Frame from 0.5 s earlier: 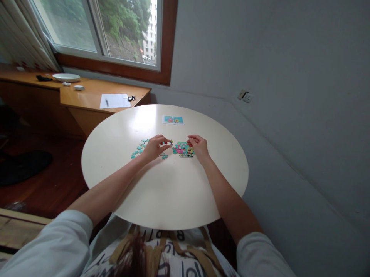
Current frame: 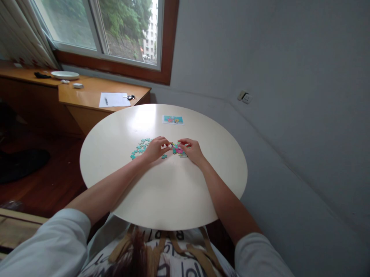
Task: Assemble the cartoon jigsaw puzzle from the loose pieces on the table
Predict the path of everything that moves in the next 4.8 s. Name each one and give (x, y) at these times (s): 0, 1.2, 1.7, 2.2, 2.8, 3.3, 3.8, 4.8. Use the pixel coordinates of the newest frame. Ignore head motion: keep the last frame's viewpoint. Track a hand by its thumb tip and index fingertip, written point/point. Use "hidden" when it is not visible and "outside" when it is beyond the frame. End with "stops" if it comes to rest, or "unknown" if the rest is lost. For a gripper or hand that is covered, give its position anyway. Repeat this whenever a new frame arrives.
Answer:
small multicolored jigsaw piece: (172, 145) (173, 145) (174, 148) (178, 154) stops
left hand: (174, 147)/(171, 147) (172, 147)/(172, 145) (172, 149)/(172, 148) (170, 148)/(173, 148) (170, 155)/(177, 154) stops
right hand: (179, 144)/(177, 142) (174, 147)/(173, 145) (175, 150)/(174, 149) (180, 156)/(179, 154) (180, 157)/(178, 156) (180, 157)/(179, 156) (181, 156)/(179, 154) (178, 157)/(177, 155)

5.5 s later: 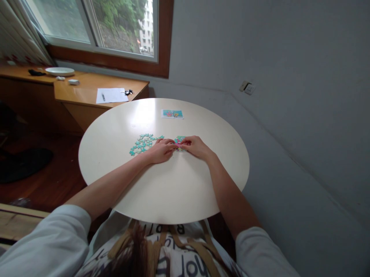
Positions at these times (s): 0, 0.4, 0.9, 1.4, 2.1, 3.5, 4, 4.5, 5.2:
left hand: (173, 151)/(180, 147) (173, 152)/(179, 150) (172, 152)/(180, 149) (172, 153)/(180, 149) (164, 146)/(170, 145) (163, 146)/(169, 145) (173, 151)/(180, 147) (174, 150)/(178, 148) (173, 150)/(176, 148)
right hand: (180, 146)/(180, 147) (187, 138)/(184, 139) (192, 136)/(189, 136) (193, 137)/(189, 136) (193, 142)/(187, 146) (174, 145)/(173, 139) (182, 141)/(180, 137) (188, 139)/(186, 136) (191, 138)/(188, 134)

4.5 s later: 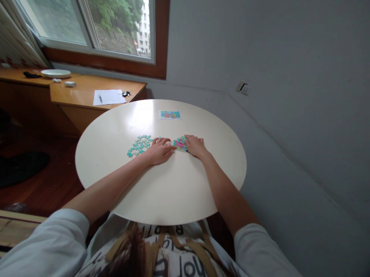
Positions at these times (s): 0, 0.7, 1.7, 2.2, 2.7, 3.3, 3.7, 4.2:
left hand: (172, 151)/(176, 149) (172, 151)/(174, 149) (169, 153)/(168, 145) (168, 151)/(168, 147) (168, 151)/(168, 147) (165, 147)/(166, 148) stops
right hand: (186, 140)/(184, 137) (189, 138)/(186, 135) (192, 152)/(189, 147) (191, 152)/(189, 146) (191, 151)/(189, 146) (191, 148)/(191, 148) stops

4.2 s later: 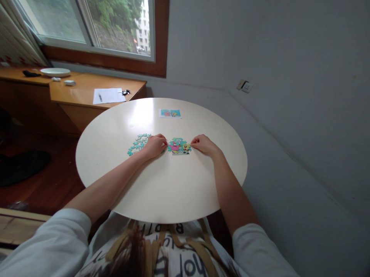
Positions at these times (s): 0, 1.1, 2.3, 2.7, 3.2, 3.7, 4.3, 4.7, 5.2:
small turquoise jigsaw piece: hidden hidden hidden (157, 155) (157, 155) (157, 155) (157, 156) (157, 155) (176, 135)
left hand: (165, 145)/(167, 147) (164, 143)/(167, 143) (151, 138)/(153, 134) (153, 141)/(153, 134) (153, 141)/(154, 135) stops
right hand: (192, 146)/(191, 147) (191, 142)/(191, 145) (162, 153)/(163, 151) (159, 154)/(162, 153) (158, 155)/(158, 155) (159, 156)/(159, 155) (158, 156)/(156, 157) (158, 156)/(156, 157) (175, 137)/(173, 134)

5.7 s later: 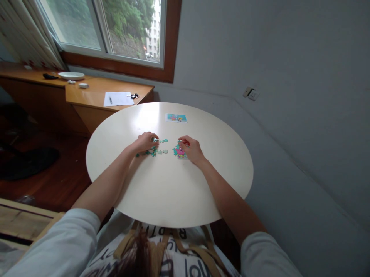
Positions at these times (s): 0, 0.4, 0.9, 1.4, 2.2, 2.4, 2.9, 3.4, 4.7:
small turquoise jigsaw piece: (179, 141) (177, 143) (167, 157) stops
small teal jigsaw piece: hidden hidden (154, 155) (154, 155) (161, 146) (171, 145) (175, 144) (181, 142) (197, 152)
left hand: (158, 142)/(158, 140) (153, 152)/(153, 150) (152, 156)/(152, 155) (151, 157)/(154, 156) (160, 151)/(158, 150) (171, 147)/(167, 145) (174, 148)/(172, 146) (174, 145)/(172, 144) (171, 144)/(170, 143)
right hand: (180, 143)/(178, 141) (177, 145)/(175, 143) (168, 156)/(165, 155) (167, 157)/(164, 153) (173, 148)/(171, 147) (173, 146)/(172, 145) (173, 144)/(173, 143) (180, 142)/(182, 142) (197, 153)/(198, 152)

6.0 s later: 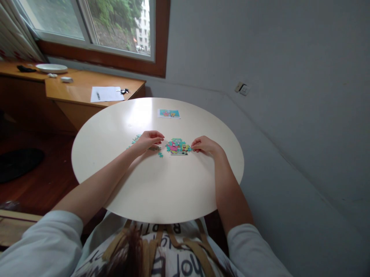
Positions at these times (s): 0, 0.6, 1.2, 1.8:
right hand: (189, 150)/(192, 149) (189, 151)/(193, 149) (189, 151)/(193, 149) (201, 130)/(204, 132)

